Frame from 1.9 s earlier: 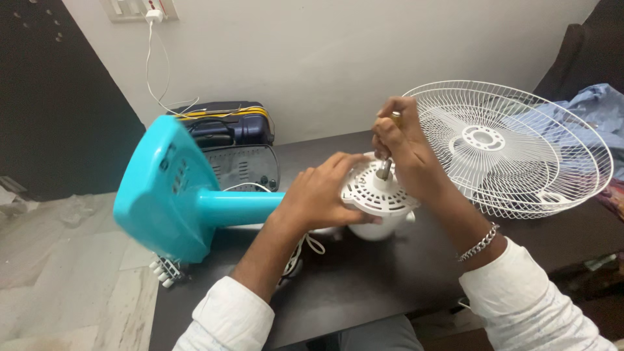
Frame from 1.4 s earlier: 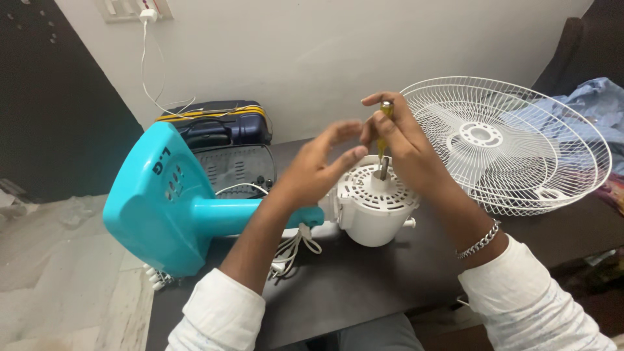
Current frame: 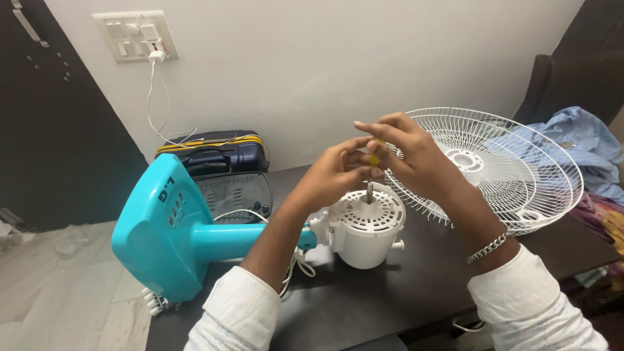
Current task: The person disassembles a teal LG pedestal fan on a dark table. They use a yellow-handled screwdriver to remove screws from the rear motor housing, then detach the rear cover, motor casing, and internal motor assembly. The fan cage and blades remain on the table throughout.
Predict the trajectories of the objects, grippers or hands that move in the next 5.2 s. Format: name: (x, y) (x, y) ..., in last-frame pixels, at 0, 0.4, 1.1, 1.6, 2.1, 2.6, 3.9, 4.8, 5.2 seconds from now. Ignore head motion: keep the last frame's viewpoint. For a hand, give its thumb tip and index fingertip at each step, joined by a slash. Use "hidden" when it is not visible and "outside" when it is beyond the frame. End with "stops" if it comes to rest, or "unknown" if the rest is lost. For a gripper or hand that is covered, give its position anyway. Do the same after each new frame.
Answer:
left hand: (373, 168)/(379, 142) (376, 172)/(379, 147) (374, 172)/(362, 141) (373, 171)/(381, 159) (384, 165)/(383, 154) (374, 164)/(366, 144) (371, 171)/(376, 141) (364, 173)/(366, 158) (356, 174)/(363, 162)
right hand: (370, 148)/(358, 121) (363, 156)/(359, 140) (368, 153)/(353, 121) (368, 151)/(360, 131) (375, 145)/(364, 122) (369, 150)/(361, 116) (374, 150)/(363, 117) (361, 152)/(359, 126) (370, 148)/(365, 130)

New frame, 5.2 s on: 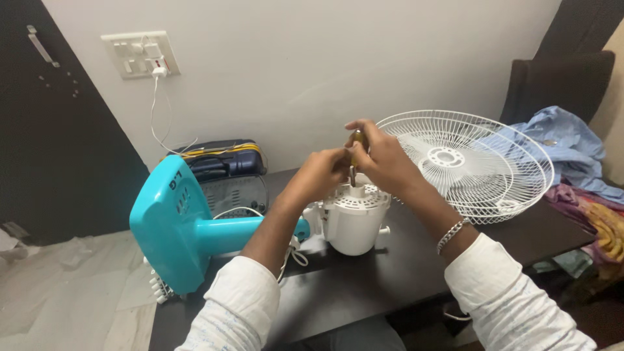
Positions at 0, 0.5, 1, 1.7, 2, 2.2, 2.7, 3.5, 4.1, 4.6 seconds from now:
yellow-handled screwdriver: (356, 154) (423, 158) (394, 197) (401, 206) (400, 205) (407, 201) (406, 186) (473, 198) (530, 271) (499, 257)
round white perforated motor cover: (358, 197) (359, 200) (358, 199) (363, 197) (361, 192) (361, 189) (363, 177) (413, 183) (472, 255) (446, 248)
left hand: (345, 170)/(350, 158) (343, 207)/(319, 182) (363, 221)/(322, 187) (385, 221)/(335, 183) (384, 210)/(331, 181) (384, 207)/(330, 181) (389, 200)/(333, 166) (418, 216)/(377, 160) (433, 262)/(418, 248) (423, 254)/(413, 247)
right hand: (355, 145)/(350, 128) (399, 148)/(401, 150) (369, 237)/(375, 182) (367, 231)/(390, 198) (367, 234)/(391, 188) (377, 215)/(386, 180) (387, 185)/(385, 165) (443, 187)/(441, 169) (500, 259)/(491, 247) (474, 255)/(467, 240)

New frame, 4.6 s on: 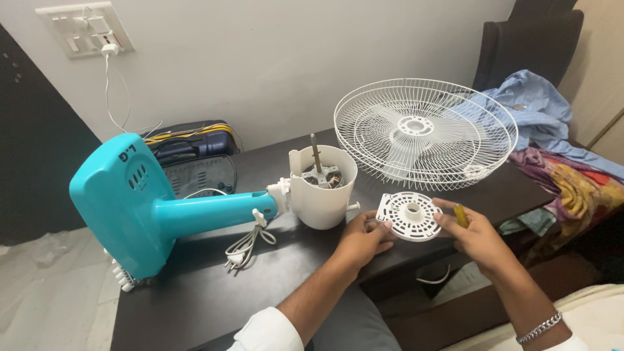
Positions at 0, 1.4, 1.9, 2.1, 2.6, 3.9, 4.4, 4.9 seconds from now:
yellow-handled screwdriver: (461, 219) (495, 237) (509, 247) (511, 246) (523, 244) (472, 233) (458, 231) (447, 232)
round white perforated motor cover: (410, 214) (447, 223) (459, 232) (462, 230) (474, 227) (428, 220) (416, 220) (408, 218)
left hand: (388, 222)/(382, 216) (394, 207)/(374, 183) (396, 194)/(386, 184) (401, 194)/(398, 189) (413, 195)/(403, 182) (369, 240)/(365, 234) (381, 233)/(375, 232) (397, 231)/(400, 222)
right hand: (437, 218)/(433, 205) (458, 253)/(474, 221) (474, 264)/(487, 228) (476, 263)/(489, 227) (486, 260)/(500, 226) (442, 253)/(453, 223) (428, 251)/(439, 221) (416, 250)/(429, 219)

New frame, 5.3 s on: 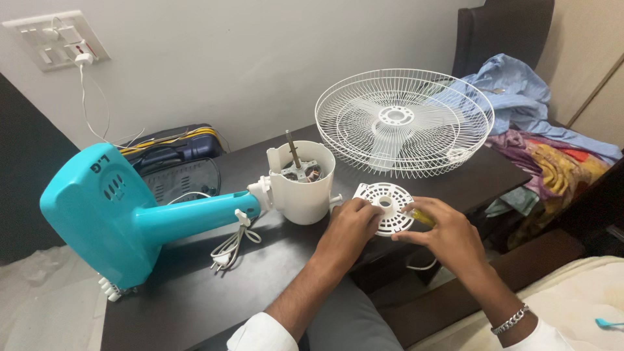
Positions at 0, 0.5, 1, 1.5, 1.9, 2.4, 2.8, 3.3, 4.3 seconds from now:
yellow-handled screwdriver: (423, 218) (421, 220) (428, 213) (461, 144) (443, 105) (437, 118) (441, 106) (370, 162) (349, 181)
round white perforated motor cover: (385, 209) (383, 212) (389, 202) (413, 134) (415, 106) (411, 118) stops
teal fan body with white motor housing: (183, 216) (183, 216) (183, 216) (183, 216) (183, 216) (183, 216) (183, 216) (183, 216) (178, 198)
left hand: (378, 220)/(380, 213) (375, 223)/(378, 219) (368, 218)/(380, 197) (363, 232)/(371, 219) (371, 248)/(379, 238) (373, 250)/(382, 240) (365, 246)/(376, 235) (252, 193)/(250, 168) (219, 210)/(224, 189)
right hand: (396, 241)/(409, 210) (394, 242)/(408, 212) (398, 236)/(413, 204) (426, 167)/(446, 140) (418, 127)/(442, 98) (415, 139)/(437, 114) (414, 121)/(441, 100) (344, 189)/(356, 161) (332, 206)/(330, 166)

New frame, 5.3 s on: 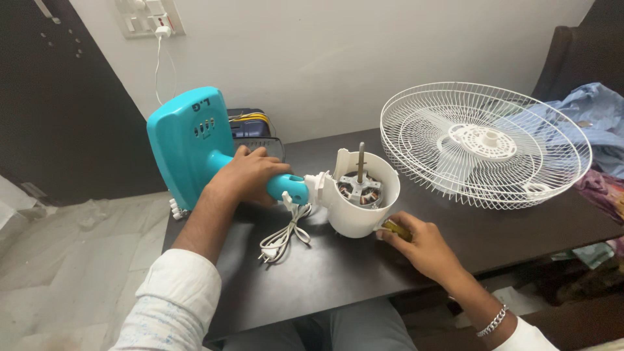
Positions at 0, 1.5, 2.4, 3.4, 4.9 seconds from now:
yellow-handled screwdriver: (398, 230) (441, 205) (443, 203) (437, 199) (427, 228)
teal fan body with white motor housing: (246, 175) (281, 222) (289, 220) (284, 217) (252, 223)
left hand: (268, 202)/(285, 178) (126, 126)/(127, 108) (183, 206)/(194, 200) (133, 166)/(132, 165) (380, 247)/(349, 186)
right hand: (381, 234)/(390, 226) (427, 207)/(421, 196) (431, 206)/(425, 200) (426, 203)/(419, 202) (415, 239)/(408, 233)

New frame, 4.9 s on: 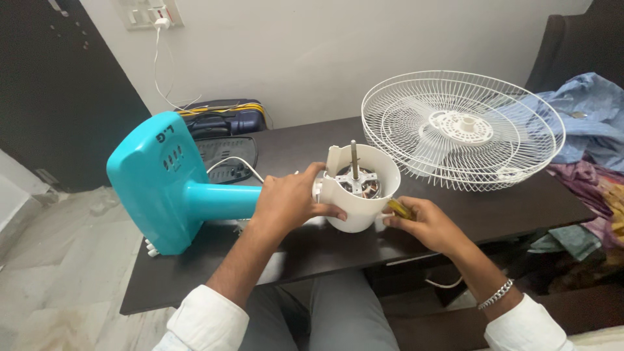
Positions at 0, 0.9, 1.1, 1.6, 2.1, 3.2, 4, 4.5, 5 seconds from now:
left hand: (347, 223)/(323, 166) (358, 214)/(329, 154) (357, 214)/(329, 156) (355, 214)/(329, 157) (349, 213)/(328, 158) stops
right hand: (389, 220)/(384, 214) (392, 223)/(392, 210) (392, 224)/(391, 211) (389, 219)/(391, 217) (388, 227)/(391, 207) (390, 219)/(389, 214) (388, 213)/(389, 219) (392, 213)/(390, 216) (388, 211)/(396, 224)

